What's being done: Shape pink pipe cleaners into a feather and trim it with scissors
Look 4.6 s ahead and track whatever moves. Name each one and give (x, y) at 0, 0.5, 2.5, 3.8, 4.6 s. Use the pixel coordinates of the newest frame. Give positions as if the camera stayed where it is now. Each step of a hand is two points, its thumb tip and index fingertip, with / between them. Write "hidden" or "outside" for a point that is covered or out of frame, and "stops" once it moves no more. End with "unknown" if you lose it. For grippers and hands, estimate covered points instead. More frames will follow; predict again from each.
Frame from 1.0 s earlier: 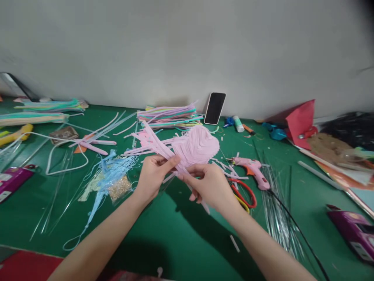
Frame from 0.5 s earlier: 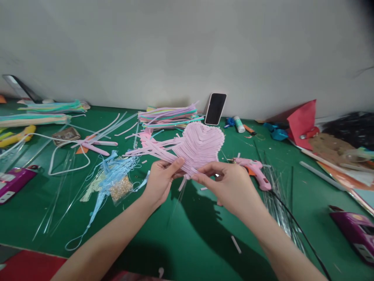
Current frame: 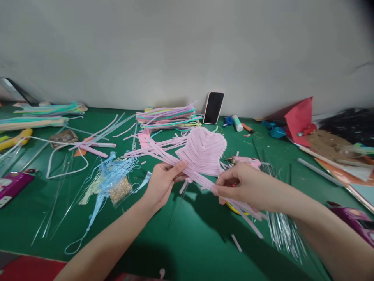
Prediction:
left hand: (188, 162)/(188, 167) (187, 162)/(186, 166) (195, 175)/(192, 172) (195, 178)/(189, 173) (192, 177)/(189, 176)
right hand: (211, 192)/(221, 205) (214, 183)/(222, 194) unknown

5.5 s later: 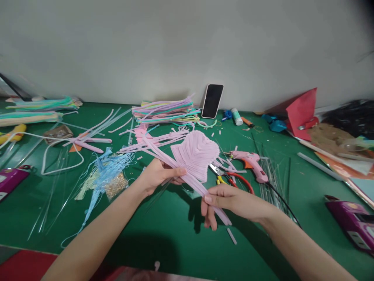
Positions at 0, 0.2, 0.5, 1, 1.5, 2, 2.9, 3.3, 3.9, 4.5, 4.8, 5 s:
pink pipe cleaner feather: (193, 157) (192, 157) (194, 157) (190, 154) (191, 152) (186, 149) (188, 152) (185, 149) (193, 165) (192, 170) (187, 169) (184, 168)
left hand: (188, 172)/(184, 169) (187, 170)/(183, 170) (187, 172)/(184, 171) (188, 167)/(186, 166) (190, 168)/(186, 164) (185, 164)/(182, 162) (187, 166)/(184, 166) (183, 162)/(179, 163) (187, 174)/(184, 176) (186, 170)/(187, 178) stops
right hand: (203, 197)/(204, 216) (204, 198)/(201, 214) (205, 202)/(205, 219) (200, 179)/(198, 174) (194, 178)/(194, 173) (205, 175)/(205, 174) (199, 183)/(194, 184) (200, 189)/(199, 181) (193, 217)/(202, 222) (192, 199)/(201, 203) (185, 188)/(190, 194) (181, 180)/(186, 187)

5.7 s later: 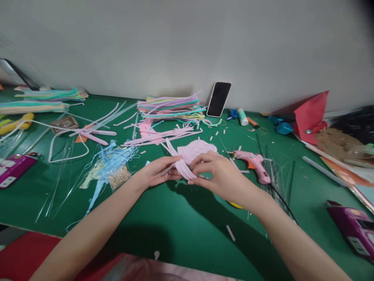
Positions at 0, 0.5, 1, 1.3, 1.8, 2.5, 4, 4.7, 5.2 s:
pink pipe cleaner feather: (193, 155) (197, 160) (198, 159) (197, 157) (192, 146) (197, 154) (197, 156) (198, 158) (203, 160)
left hand: (183, 159)/(186, 165) (184, 160)/(188, 165) (182, 158)/(186, 162) (181, 157)/(184, 161) (182, 154)/(180, 162) (191, 168)/(187, 165) (190, 170)/(187, 164) (192, 174)/(188, 167) (186, 160)/(186, 157)
right hand: (189, 180)/(191, 182) (197, 188)/(194, 182) (202, 182)/(197, 184) (201, 179)/(201, 183) (211, 189)/(216, 192) (202, 189)/(200, 193) (202, 193)/(214, 193) (200, 184)/(207, 192) (204, 189)/(208, 196)

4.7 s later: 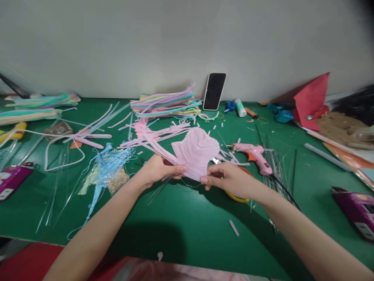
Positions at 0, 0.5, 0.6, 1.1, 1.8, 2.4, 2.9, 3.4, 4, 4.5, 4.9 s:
pink pipe cleaner feather: (195, 155) (201, 157) (201, 156) (210, 155) (207, 154) (202, 155) (201, 156) (186, 168) (189, 173) stops
left hand: (190, 172)/(186, 164) (183, 158)/(184, 154) (183, 158)/(183, 154) (175, 146)/(180, 142) (177, 148)/(176, 146) (181, 152)/(180, 149) (163, 138)/(170, 139) (168, 141)/(175, 145) (170, 143)/(177, 144) (172, 143)/(180, 141) (165, 139)/(174, 147)
right hand: (200, 181)/(207, 188) (203, 186)/(208, 193) (202, 186)/(211, 191) (200, 174)/(196, 166) (193, 173)/(192, 167) (188, 174)/(185, 159) (188, 177)/(185, 168) (208, 162)/(220, 174) (166, 154)/(168, 159) (164, 155)/(167, 162) (169, 152)/(173, 156)

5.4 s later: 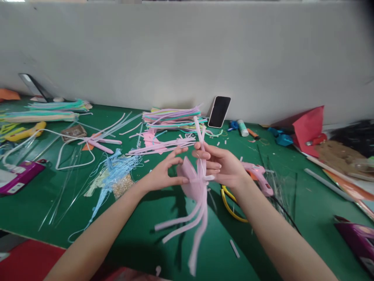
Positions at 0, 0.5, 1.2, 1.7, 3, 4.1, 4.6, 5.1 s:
pink pipe cleaner feather: (195, 182) (184, 188) (184, 188) (183, 201) (187, 204) (189, 208) (194, 162) (189, 171)
left hand: (189, 182)/(189, 166) (190, 182)/(183, 179) (191, 180)/(184, 181) (183, 159)/(178, 164) (194, 182)/(186, 189) (195, 190)/(191, 193) (178, 156)/(178, 162) (197, 179)/(196, 169)
right hand: (198, 143)/(194, 150) (249, 145)/(242, 147) (192, 164)/(192, 168) unknown

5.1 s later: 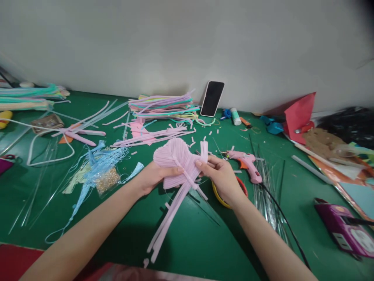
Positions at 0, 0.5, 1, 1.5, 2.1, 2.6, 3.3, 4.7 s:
pink pipe cleaner feather: (178, 162) (210, 137) (206, 132) (203, 140) (213, 141) (200, 146) stops
left hand: (185, 171)/(186, 160) (181, 162)/(186, 157) (177, 146)/(180, 154) (167, 143)/(169, 138) (173, 149)/(170, 149) (168, 143)/(172, 152) (182, 157)/(179, 161) (182, 158)/(183, 161)
right hand: (196, 163)/(194, 161) (222, 149)/(224, 153) (206, 153)/(205, 152) (196, 159)/(196, 154) (204, 156)/(206, 154) (190, 164)/(188, 161) (192, 163)/(190, 158) (190, 164)/(189, 158)

